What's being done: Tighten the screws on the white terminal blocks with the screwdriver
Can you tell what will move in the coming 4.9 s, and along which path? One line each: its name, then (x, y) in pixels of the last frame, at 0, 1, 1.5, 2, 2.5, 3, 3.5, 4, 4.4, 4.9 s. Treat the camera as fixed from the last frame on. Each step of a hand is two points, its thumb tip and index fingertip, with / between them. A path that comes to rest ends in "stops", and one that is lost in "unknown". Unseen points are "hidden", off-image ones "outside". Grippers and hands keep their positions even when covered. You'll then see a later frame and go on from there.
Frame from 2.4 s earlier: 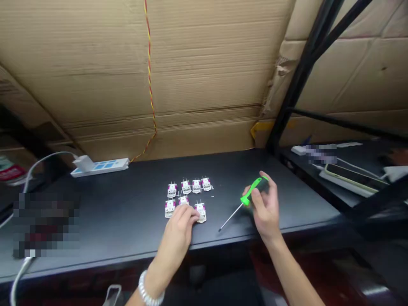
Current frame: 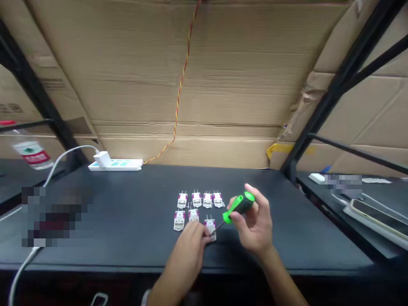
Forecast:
green and black screwdriver: (229, 215) (220, 214) (220, 219) (221, 220) (218, 225) (220, 219) (221, 223) (218, 223) stops
left hand: (206, 234)/(210, 241) (206, 238)/(220, 228) (207, 236)/(214, 246) (207, 238)/(215, 244) (202, 246)/(220, 228) (207, 240)/(218, 226) (208, 241)/(221, 230) (206, 242)/(220, 231) (209, 239)/(219, 237) (211, 239)/(219, 238)
right hand: (231, 211)/(243, 188) (231, 208)/(229, 188) (232, 212)/(224, 193) (222, 219)/(221, 199) (227, 222)/(218, 203) (222, 216)/(219, 194) (232, 221)/(226, 200) (226, 218)/(218, 198) (232, 210)/(217, 190) (222, 211)/(214, 192)

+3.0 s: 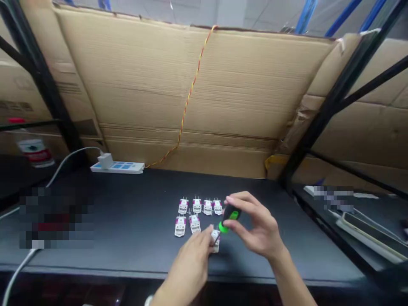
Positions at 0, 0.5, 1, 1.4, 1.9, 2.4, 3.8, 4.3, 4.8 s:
left hand: (207, 247)/(218, 233) (209, 248)/(221, 237) (207, 249)/(221, 238) (210, 246)/(219, 244) (212, 246)/(220, 246) (211, 246)/(219, 249) stops
right hand: (226, 221)/(225, 200) (235, 227)/(232, 206) (230, 224)/(225, 204) (235, 216)/(223, 197) (226, 217)/(220, 198) (221, 219)/(219, 204) (230, 221)/(222, 197) (220, 228)/(221, 205) (231, 216)/(224, 193)

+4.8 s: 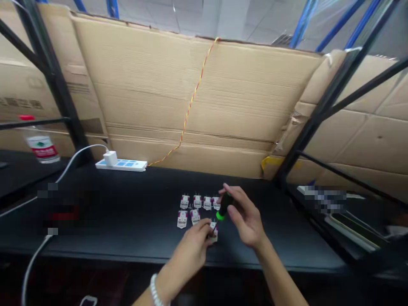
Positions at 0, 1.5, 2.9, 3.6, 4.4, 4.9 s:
right hand: (228, 206)/(223, 186) (226, 209)/(219, 188) (234, 209)/(217, 197) (217, 214)/(216, 199) stops

